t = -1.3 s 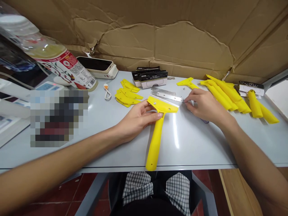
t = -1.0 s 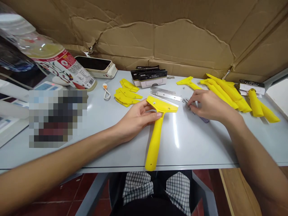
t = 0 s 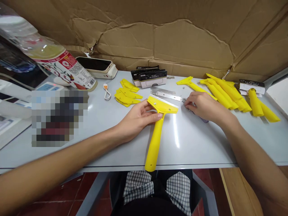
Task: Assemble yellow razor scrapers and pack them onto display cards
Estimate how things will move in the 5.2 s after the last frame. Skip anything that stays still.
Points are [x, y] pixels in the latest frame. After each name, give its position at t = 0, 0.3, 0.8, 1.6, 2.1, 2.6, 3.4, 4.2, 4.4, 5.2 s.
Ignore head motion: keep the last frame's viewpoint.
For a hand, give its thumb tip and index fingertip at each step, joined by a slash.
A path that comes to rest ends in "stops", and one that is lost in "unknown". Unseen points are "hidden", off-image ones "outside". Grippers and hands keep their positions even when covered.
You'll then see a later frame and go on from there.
yellow razor scraper: [158, 126] [158, 126] [159, 128] [159, 128] [159, 128] [159, 128] [153, 122] [150, 122] [150, 119] [152, 124]
small metal screw: hidden hidden [179, 107] [170, 112] [170, 112] [170, 111] [168, 108] hidden hidden hidden
left hand: [166, 117]/[164, 104] [166, 118]/[164, 104] [168, 119]/[166, 105] [167, 119]/[166, 106] [168, 119]/[166, 105] [168, 118]/[166, 105] [162, 125]/[168, 106] [163, 112]/[164, 99] [160, 108]/[160, 96] [163, 112]/[164, 101]
right hand: [188, 104]/[186, 109] [188, 105]/[185, 108] [181, 106]/[179, 110] [170, 112]/[170, 114] [178, 112]/[172, 113] [179, 111]/[172, 112] [168, 108]/[174, 105] [190, 95]/[192, 99] [192, 108]/[189, 110] [187, 107]/[186, 110]

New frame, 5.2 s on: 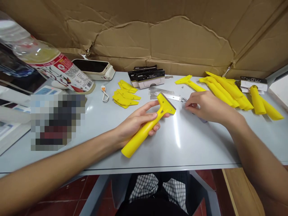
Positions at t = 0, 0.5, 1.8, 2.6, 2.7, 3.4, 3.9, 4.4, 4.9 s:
yellow razor scraper: [150, 125] [152, 128] [152, 132] [152, 132] [152, 132] [149, 124] stops
clear-handled screwdriver with red collar: [202, 119] [202, 119] hidden hidden hidden [198, 113] [194, 101] [187, 103] [185, 102]
left hand: [161, 113]/[162, 102] [163, 117]/[166, 104] [165, 120]/[168, 108] [166, 121]/[169, 107] [166, 120]/[169, 108] [157, 111]/[159, 100] [158, 112]/[161, 101] [161, 114]/[163, 102] [161, 114]/[162, 103]
right hand: [186, 107]/[186, 110] [174, 109]/[172, 110] [168, 110]/[171, 110] [168, 110]/[172, 109] [167, 110]/[173, 107] [194, 112]/[194, 107] [194, 104]/[189, 102] [186, 106]/[180, 105] [188, 103]/[180, 103]

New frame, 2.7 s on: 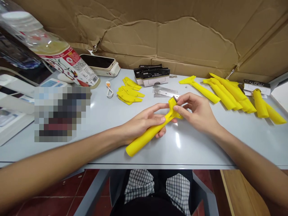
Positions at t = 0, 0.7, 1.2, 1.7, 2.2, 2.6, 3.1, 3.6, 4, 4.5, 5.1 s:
yellow razor scraper: [156, 129] [152, 122] stops
clear-handled screwdriver with red collar: hidden [201, 113] [199, 100] [192, 102] [191, 101] [189, 101] [190, 102] [190, 103] [191, 99] [191, 98] [191, 102]
left hand: [170, 118]/[173, 106] [162, 109]/[163, 98] [163, 110]/[165, 99] [165, 112]/[167, 101] [165, 111]/[166, 101] [165, 111]/[165, 101] stops
right hand: [172, 108]/[177, 106] [197, 113]/[197, 107] [198, 104]/[192, 102] [190, 105]/[184, 104] [192, 102]/[185, 102] [194, 102]/[186, 105] [191, 106]/[186, 105] [191, 104]/[190, 106] [194, 102]/[192, 102] [195, 101]/[197, 103] [196, 101]/[197, 105]

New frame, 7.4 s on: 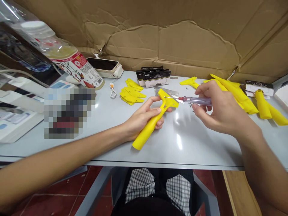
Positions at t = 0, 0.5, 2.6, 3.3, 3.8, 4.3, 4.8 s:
yellow razor scraper: [153, 120] [154, 120] [157, 121] [162, 116] [162, 120] [166, 116] [169, 116]
clear-handled screwdriver with red collar: [189, 100] [189, 99] [204, 103] [203, 106] [202, 111] stops
left hand: [165, 109]/[163, 100] [164, 109]/[162, 100] [167, 110]/[165, 114] [165, 106]/[164, 101] [167, 109]/[159, 98] [168, 111]/[154, 87] [169, 110]/[165, 102]
right hand: [194, 105]/[193, 98] [193, 101]/[197, 103] [203, 104]/[203, 104] [191, 101]/[194, 102] [169, 117]/[176, 116] [164, 127]/[162, 118] [163, 126]/[163, 117]

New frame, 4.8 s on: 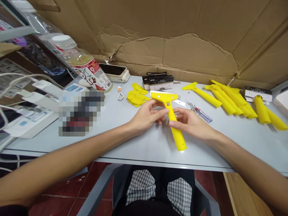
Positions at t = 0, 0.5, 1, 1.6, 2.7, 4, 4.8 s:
yellow razor scraper: [172, 118] [175, 112] [179, 112] [182, 107] [198, 93] [204, 90] [193, 94]
black and white display card: hidden hidden hidden [153, 74] [183, 111] [177, 112] [178, 113]
left hand: [173, 112]/[168, 105] [154, 90]/[150, 84] [142, 83]/[144, 71] [150, 71]/[140, 73] [175, 105]/[165, 104] [172, 108]/[170, 107] [172, 104]/[169, 105]
right hand: [167, 126]/[167, 118] [172, 120]/[171, 107] [177, 118]/[175, 105] [181, 114]/[178, 102] [195, 96]/[200, 89] [206, 85]/[213, 84] [193, 91]/[194, 93]

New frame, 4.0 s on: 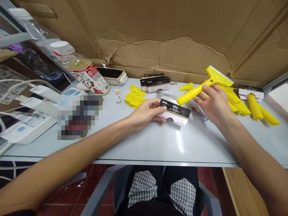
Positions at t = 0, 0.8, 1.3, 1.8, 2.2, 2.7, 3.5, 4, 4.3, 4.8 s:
yellow razor scraper: [199, 90] [189, 94] [183, 99] [165, 119] [162, 122] [165, 123] [173, 126] stops
black and white display card: [174, 112] [175, 112] [173, 110] [172, 110] [172, 108] [164, 101] [166, 106] [171, 108] stops
left hand: [169, 108]/[167, 107] [169, 104]/[167, 106] [173, 113]/[169, 106] [172, 111]/[165, 103] [171, 109]/[163, 96] [165, 103]/[163, 95] [168, 107]/[165, 102] [169, 116]/[171, 115] [169, 115]/[171, 115] [164, 98]/[167, 101]
right hand: [201, 85]/[207, 84] [188, 91]/[190, 93] [186, 94]/[189, 94] [182, 97]/[180, 101] [183, 98]/[185, 108] [172, 111]/[176, 96] [169, 121]/[167, 110] [168, 122]/[170, 115] [171, 116]/[170, 115] [194, 86]/[186, 93]

